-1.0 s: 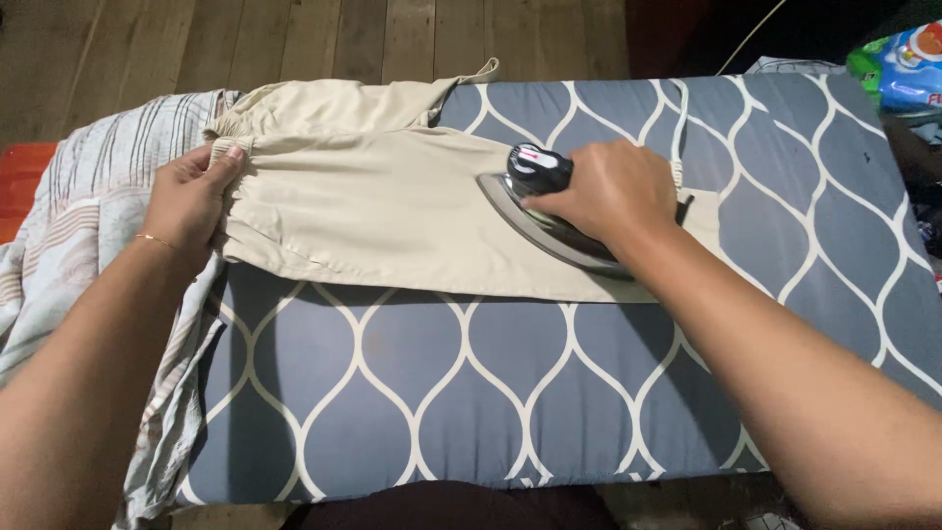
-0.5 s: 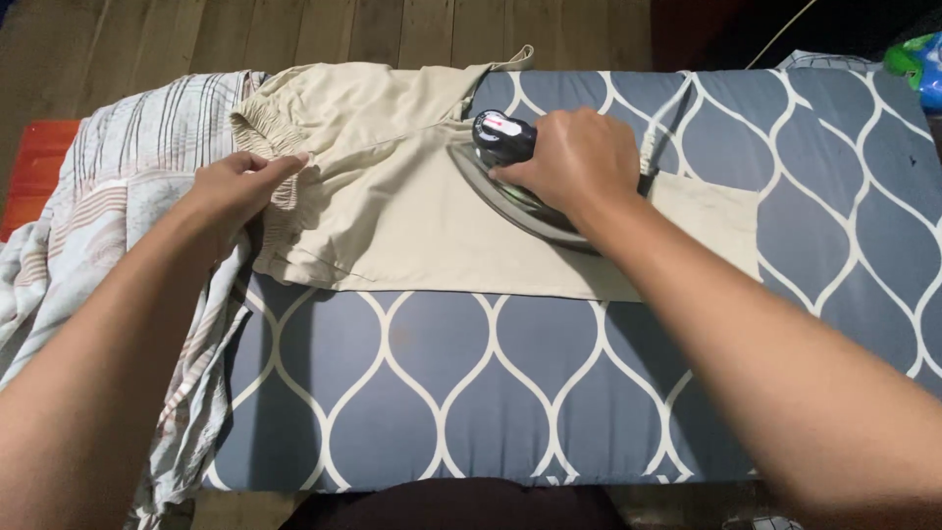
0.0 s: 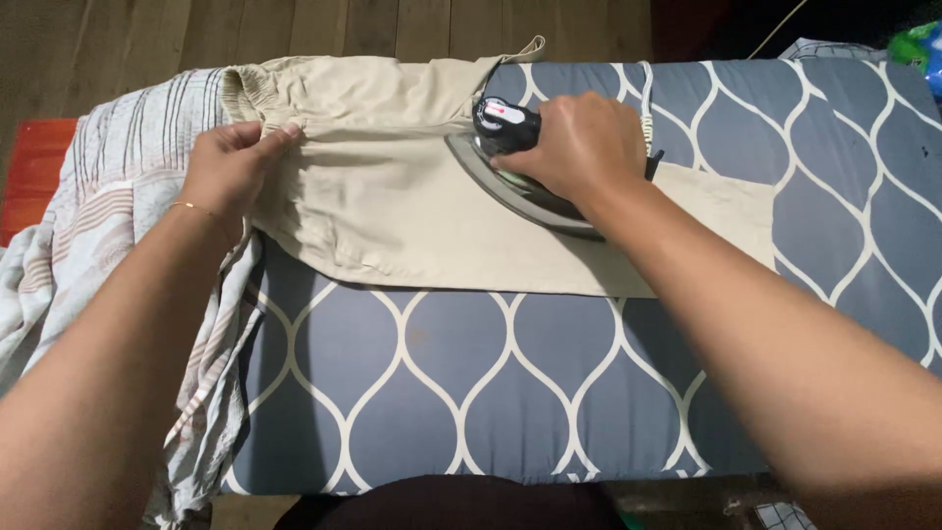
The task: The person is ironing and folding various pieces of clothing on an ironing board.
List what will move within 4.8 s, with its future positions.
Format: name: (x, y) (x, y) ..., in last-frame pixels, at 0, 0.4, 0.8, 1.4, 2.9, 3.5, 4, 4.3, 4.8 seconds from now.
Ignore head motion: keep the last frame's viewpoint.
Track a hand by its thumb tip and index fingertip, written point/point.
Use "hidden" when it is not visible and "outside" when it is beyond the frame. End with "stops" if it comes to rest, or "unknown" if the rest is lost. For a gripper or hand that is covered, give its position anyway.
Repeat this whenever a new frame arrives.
black and silver clothes iron: (542, 172) (490, 165) (446, 157) (521, 166) (706, 213) (542, 169) (475, 163) (407, 172) (410, 188)
left hand: (295, 137)/(297, 147) (293, 134)/(286, 154) (288, 137)/(288, 150) (282, 137)/(281, 149) (278, 140)/(277, 152) (269, 157)/(258, 157) (274, 182)/(260, 162) (265, 190)/(260, 190) (262, 188)/(261, 189)
right hand: (497, 168)/(550, 142) (449, 167)/(494, 138) (408, 157)/(451, 129) (479, 165)/(533, 141) (673, 201)/(732, 176) (503, 167)/(552, 133) (440, 176)/(476, 138) (375, 185)/(409, 142) (385, 201)/(427, 158)

